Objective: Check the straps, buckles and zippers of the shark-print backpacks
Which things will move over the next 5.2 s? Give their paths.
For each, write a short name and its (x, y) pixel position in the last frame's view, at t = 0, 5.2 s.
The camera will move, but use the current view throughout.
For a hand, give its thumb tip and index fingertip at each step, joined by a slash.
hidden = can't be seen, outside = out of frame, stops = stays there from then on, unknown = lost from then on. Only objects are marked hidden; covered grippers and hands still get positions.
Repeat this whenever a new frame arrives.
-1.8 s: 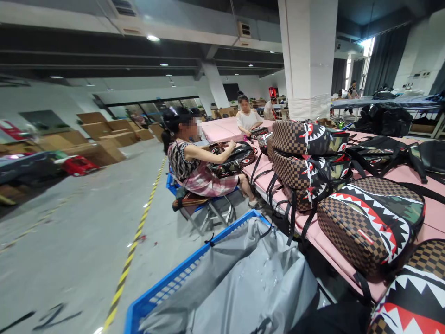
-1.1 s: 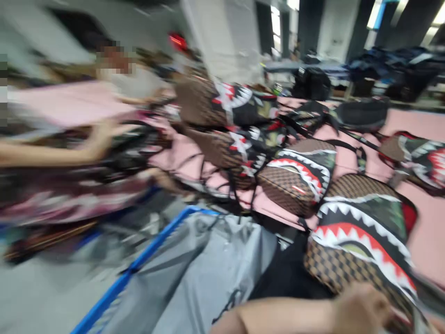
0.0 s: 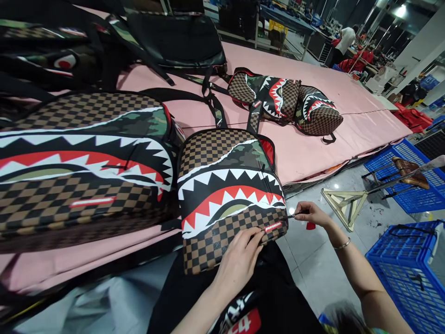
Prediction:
checkered shark-print backpack: (229, 197) (242, 202)
red and black thread snips: (300, 217) (294, 230)
left hand: (260, 246)/(265, 234) (21, 226)/(47, 199)
right hand: (295, 219)/(298, 217) (293, 225)/(290, 222)

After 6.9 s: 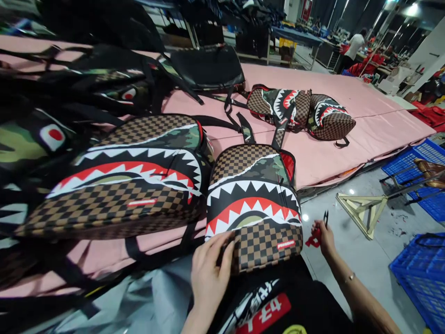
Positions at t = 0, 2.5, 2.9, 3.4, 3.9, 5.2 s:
checkered shark-print backpack: (253, 206) (254, 211) (256, 211) (262, 211) (291, 188) (261, 208)
red and black thread snips: (322, 227) hidden hidden hidden hidden (279, 255)
left hand: (231, 248)/(229, 234) (202, 270)/(196, 260) (202, 268)/(201, 257) (232, 261)/(214, 246) (262, 248)/(262, 234) (212, 241)/(209, 229)
right hand: (320, 221)/(316, 224) (284, 164)/(283, 163) (290, 164)/(290, 165) unknown

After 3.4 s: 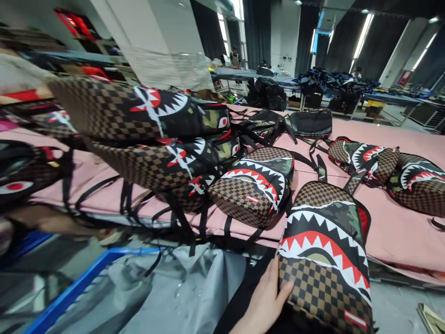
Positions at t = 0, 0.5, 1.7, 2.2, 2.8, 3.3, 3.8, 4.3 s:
checkered shark-print backpack: (325, 252) (362, 245) (325, 248) (320, 252) (320, 252) (321, 249) (321, 253) (322, 255)
red and black thread snips: hidden hidden (333, 319) (328, 327) outside (318, 290) (307, 280) (319, 275)
left hand: (288, 285)/(277, 259) (314, 294)/(315, 278) (277, 253)/(277, 241) unknown

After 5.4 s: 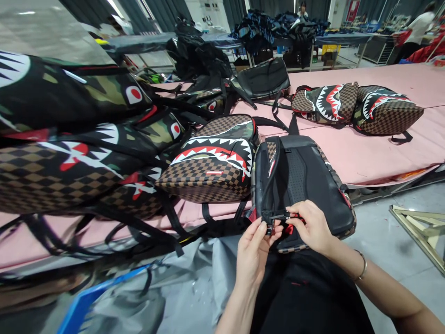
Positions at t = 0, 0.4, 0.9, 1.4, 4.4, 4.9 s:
checkered shark-print backpack: (300, 191) (301, 192) (301, 192) (303, 191) hidden (293, 205)

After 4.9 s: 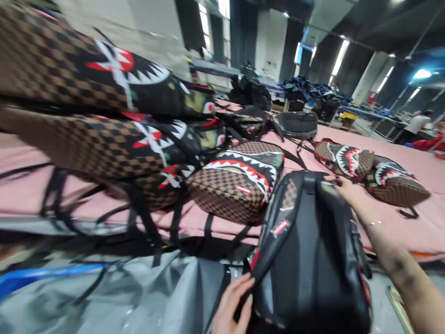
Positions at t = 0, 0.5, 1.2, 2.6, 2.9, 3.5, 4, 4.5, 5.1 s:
checkered shark-print backpack: (311, 250) (312, 239) (315, 237) (318, 232) (319, 233) (324, 237) stops
red and black thread snips: hidden (332, 239) (335, 268) (321, 267) (318, 263) (327, 254) (318, 252) (325, 265) (321, 265)
left hand: (252, 298)/(254, 282) (290, 278)/(290, 262) (315, 279)/(308, 261) (309, 262)/(307, 264) (301, 256)/(298, 258) (305, 258)/(301, 263) (314, 276)/(307, 258) (300, 260)/(302, 255) (303, 264)/(303, 258)
right hand: (329, 184)/(330, 180) (325, 243)/(322, 235) (323, 272)/(321, 268) (324, 268)/(324, 269) (322, 266)/(320, 264) (322, 257)/(320, 251) (308, 253)/(318, 263) (326, 269)/(323, 262) (325, 267)/(321, 265)

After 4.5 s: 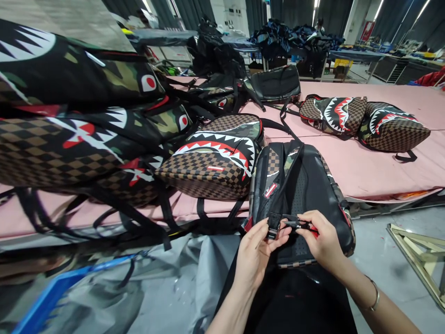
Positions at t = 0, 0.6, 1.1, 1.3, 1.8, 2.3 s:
red and black thread snips: (300, 225) (298, 224) (297, 227) (295, 226) (315, 220) (345, 214)
left hand: (270, 226)/(276, 220) (275, 228)/(279, 223) (276, 229)/(279, 223) (277, 230)/(281, 223) (282, 235)/(278, 222) (290, 227)/(289, 217)
right hand: (302, 227)/(298, 222) (302, 226)/(298, 225) (299, 228)/(294, 226) (299, 227)/(294, 227) (318, 221)/(315, 217) (337, 215)/(341, 211)

